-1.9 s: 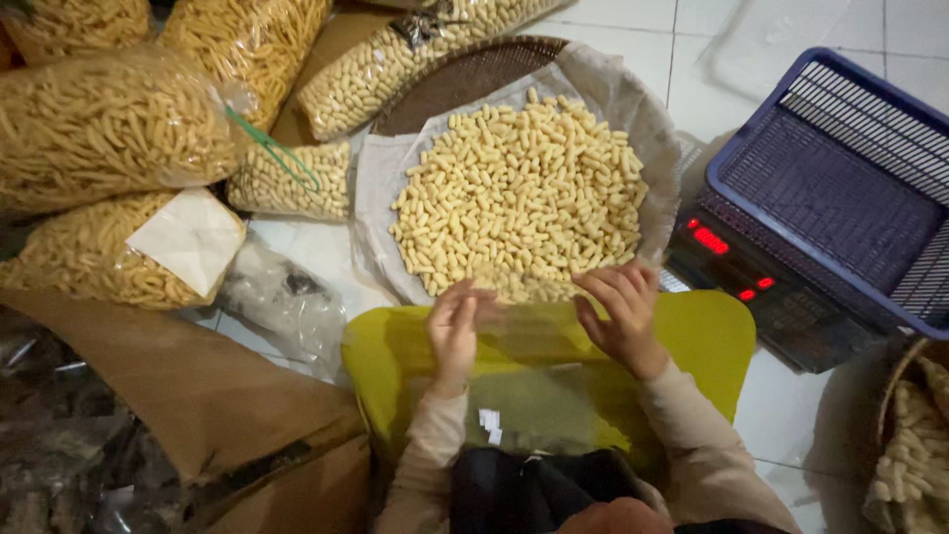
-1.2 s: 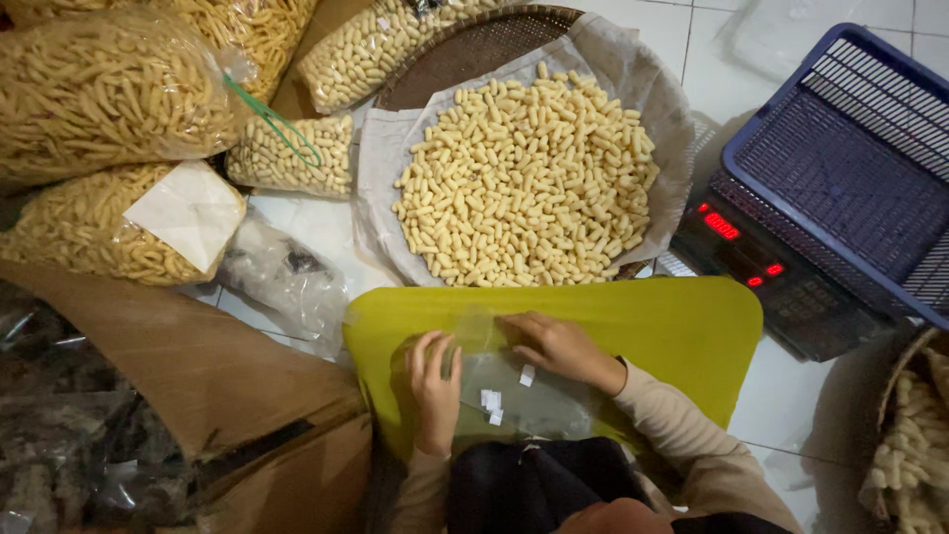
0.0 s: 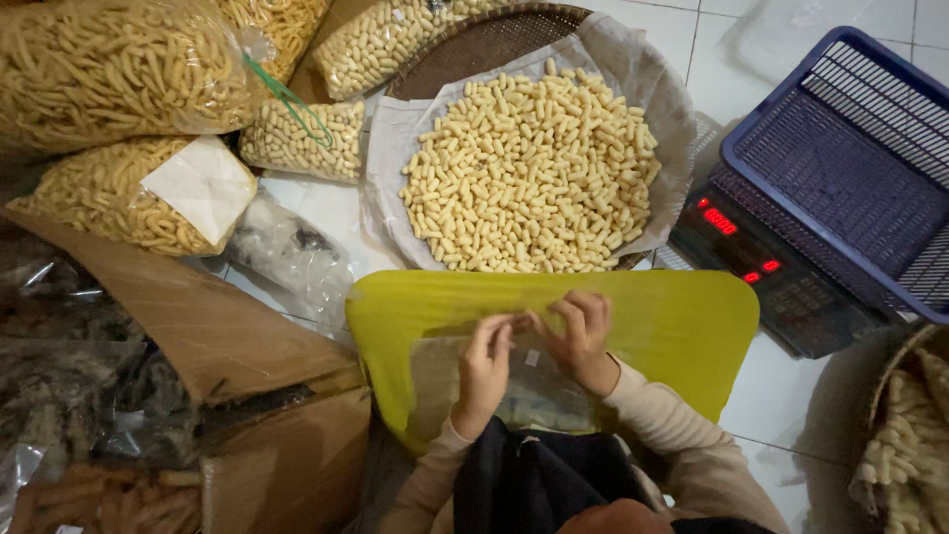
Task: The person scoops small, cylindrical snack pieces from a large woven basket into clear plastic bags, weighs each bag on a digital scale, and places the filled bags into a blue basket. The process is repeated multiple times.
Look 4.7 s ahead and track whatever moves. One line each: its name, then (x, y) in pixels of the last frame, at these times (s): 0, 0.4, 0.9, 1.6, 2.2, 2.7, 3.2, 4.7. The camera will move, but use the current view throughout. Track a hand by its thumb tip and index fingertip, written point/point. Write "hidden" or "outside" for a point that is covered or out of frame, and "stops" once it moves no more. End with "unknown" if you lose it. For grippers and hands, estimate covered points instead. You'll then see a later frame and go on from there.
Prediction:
clear plastic bag: (571, 309) (608, 318) (611, 312) (465, 256) (448, 286) (487, 199) (466, 214) (476, 193)
left hand: (509, 328)/(511, 315) (530, 339)/(532, 320) (532, 342)/(519, 315) (472, 282)/(479, 266) (511, 241)/(513, 246) (471, 174)/(473, 164) (538, 192)/(535, 178) (464, 182)/(474, 164)
right hand: (532, 308)/(554, 304) (531, 328)/(543, 330) (519, 338)/(522, 330) (492, 306)/(477, 279) (535, 290)/(505, 278) (549, 210)/(578, 160) (560, 205)/(567, 175) (532, 225)/(516, 190)

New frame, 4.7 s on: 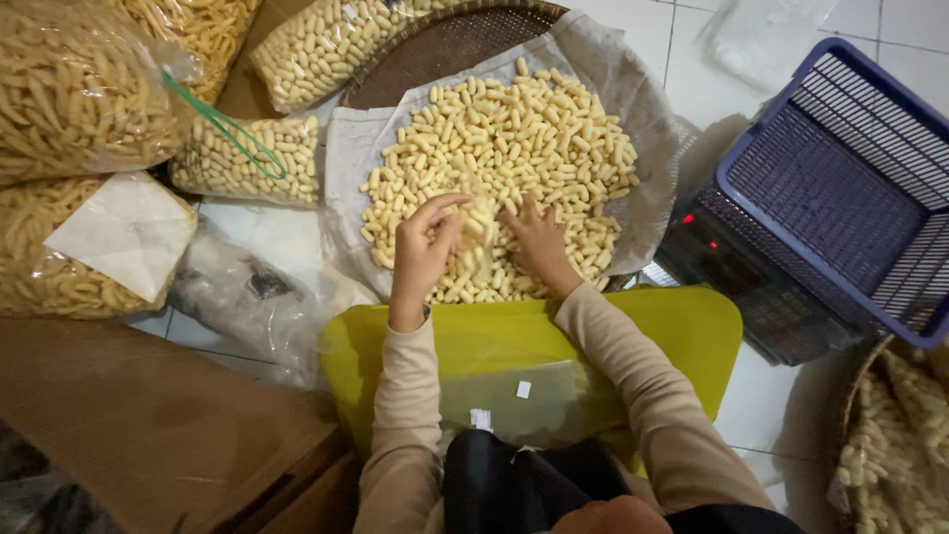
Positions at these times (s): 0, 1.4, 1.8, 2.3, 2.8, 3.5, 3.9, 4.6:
clear plastic bag: (469, 230) (487, 216) (485, 226) (499, 212) (499, 207) (500, 210) (498, 216) (484, 214)
left hand: (455, 218)/(465, 197) (464, 217)/(476, 216) (470, 210)/(466, 198) (492, 227)/(475, 217) (475, 223)/(469, 217) (487, 218)/(497, 215) (513, 253)/(499, 228) (494, 243)/(490, 235)
right hand: (518, 245)/(500, 208) (523, 250)/(535, 201) (541, 241)/(521, 206) (535, 204)/(539, 190) (570, 204)/(582, 168) (576, 263)/(578, 262) (576, 266)/(578, 265) (597, 267)/(591, 252)

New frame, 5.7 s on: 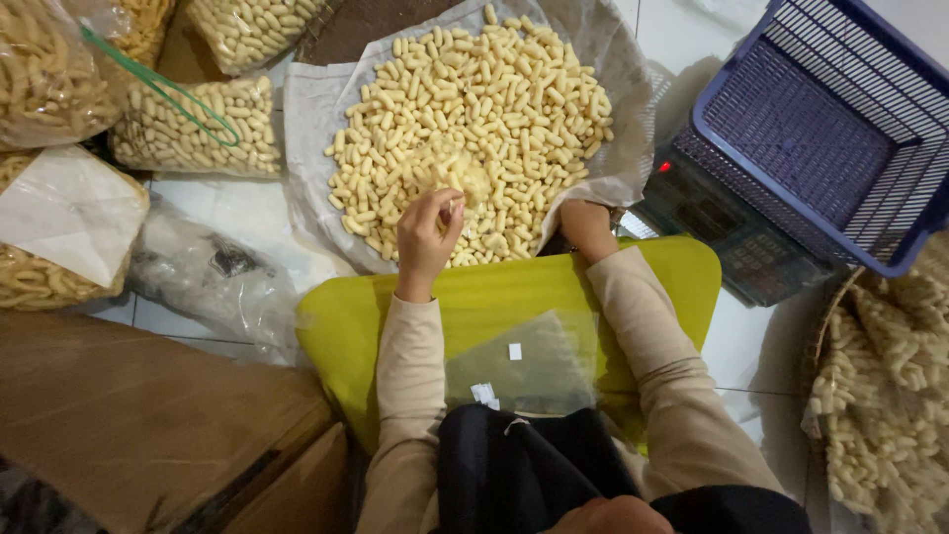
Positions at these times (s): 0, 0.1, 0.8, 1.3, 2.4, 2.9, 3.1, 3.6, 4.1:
clear plastic bag: (449, 175) (449, 174) (418, 165) (427, 168) (461, 175) (470, 166) (460, 168) (466, 170) (470, 184)
left hand: (460, 203)/(457, 196) (459, 202)/(455, 195) (410, 216)/(406, 216) (424, 207)/(419, 208) (487, 216)/(472, 209) (474, 212)/(461, 208) (468, 210)/(455, 207) (471, 217)/(458, 213) (480, 224)/(466, 220)
right hand: (562, 206)/(566, 206) (557, 222)/(563, 219) (489, 245)/(476, 197) (477, 251)/(452, 220) (478, 188)/(472, 145) (500, 194)/(518, 133) (473, 238)/(483, 205) (520, 170)/(504, 129) (495, 177)/(490, 148)

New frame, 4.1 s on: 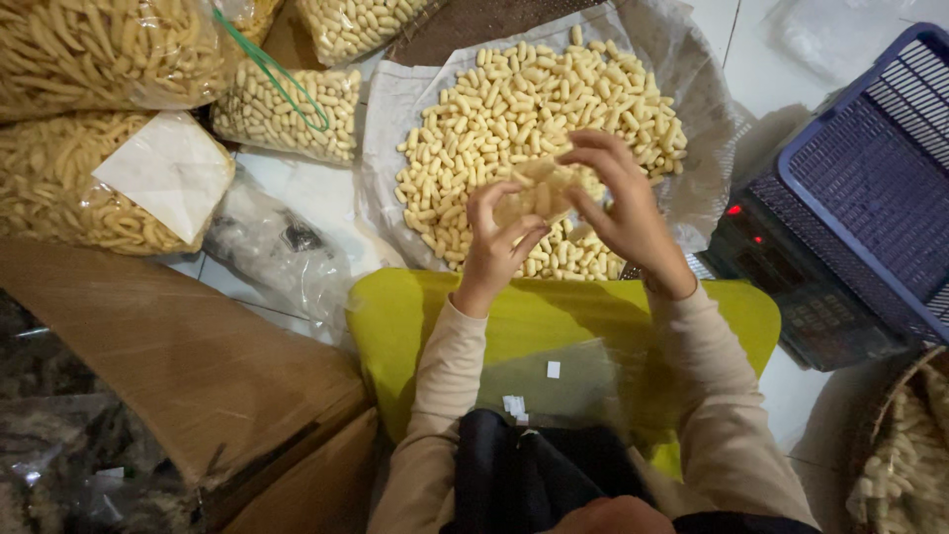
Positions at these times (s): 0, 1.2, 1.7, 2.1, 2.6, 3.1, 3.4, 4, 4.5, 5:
clear plastic bag: (543, 194) (541, 194) (571, 210) (616, 219) outside (927, 234) stops
left hand: (547, 233)/(535, 228) (540, 209)/(533, 209) (596, 242)/(590, 235) (604, 261)/(597, 238) (591, 255)/(590, 228) (593, 279)/(600, 262) (604, 295)/(608, 287) (597, 280)/(583, 278) (598, 292)/(592, 292) (594, 287)/(586, 282)
right hand: (574, 190)/(574, 162) (588, 190)/(590, 182) (598, 206)/(607, 172) (682, 196)/(665, 191) outside (865, 218)/(859, 233) (671, 210)/(699, 189) (691, 203)/(700, 210) (697, 194)/(717, 197) (613, 226)/(619, 199)

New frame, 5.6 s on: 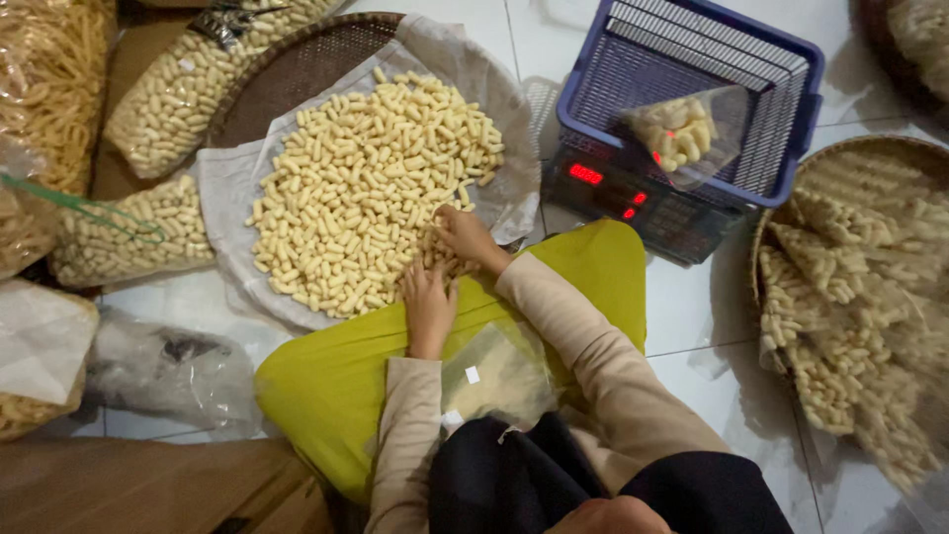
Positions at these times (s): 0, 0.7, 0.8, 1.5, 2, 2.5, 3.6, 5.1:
clear plastic bag: (684, 132) (691, 142) (685, 132) (685, 132) (685, 132) (685, 132) (685, 132) (803, 154)
small cylindrical snack piece: hidden (695, 188) (693, 214) (687, 239) (683, 257) hidden (677, 275) hidden
left hand: (457, 282)/(439, 260) (460, 280)/(444, 257) (458, 281)/(443, 258) (457, 280)/(444, 262) (455, 282)/(443, 266) (454, 287)/(449, 287) (458, 282)/(452, 280) (403, 403)/(390, 402)
right hand: (433, 225)/(435, 212) (754, 144)/(767, 128) (789, 148)/(788, 136) (814, 182)/(805, 174) (485, 245)/(484, 235) (665, 239)/(684, 229) (682, 261)/(678, 277) outside/(910, 140)

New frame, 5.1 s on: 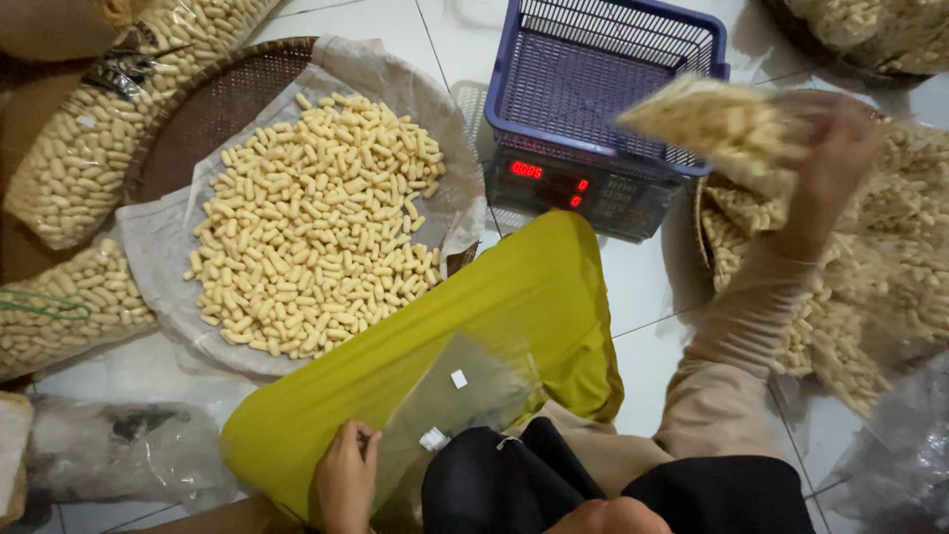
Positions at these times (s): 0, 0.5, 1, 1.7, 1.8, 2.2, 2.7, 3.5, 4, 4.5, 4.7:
clear plastic bag: (719, 126) (820, 158) (802, 154) hidden hidden hidden hidden hidden hidden hidden hidden
clear plastic bag: (452, 400) (452, 400) (441, 403) (419, 403) (410, 410) (399, 380) (410, 340) (350, 343) (343, 344) (294, 375) (278, 393)
left hand: (377, 435)/(363, 437) (367, 423)/(361, 414) (368, 421)/(359, 414) (358, 394)/(355, 381) (344, 400)/(341, 379) (323, 391)/(304, 361) (355, 379)/(335, 353) (351, 380)/(341, 363) (351, 378)/(338, 371) (317, 391)/(300, 366) (301, 394)/(293, 373)
right hand: (849, 100)/(811, 101) (908, 126)/(907, 139) (842, 108)/(911, 86) (390, 379)/(380, 368) (371, 399)/(354, 390) (346, 400)/(323, 394) (344, 353)/(371, 316) (338, 386)/(347, 370) (331, 393)/(344, 371) (359, 345)/(360, 342) (363, 413)/(349, 406)

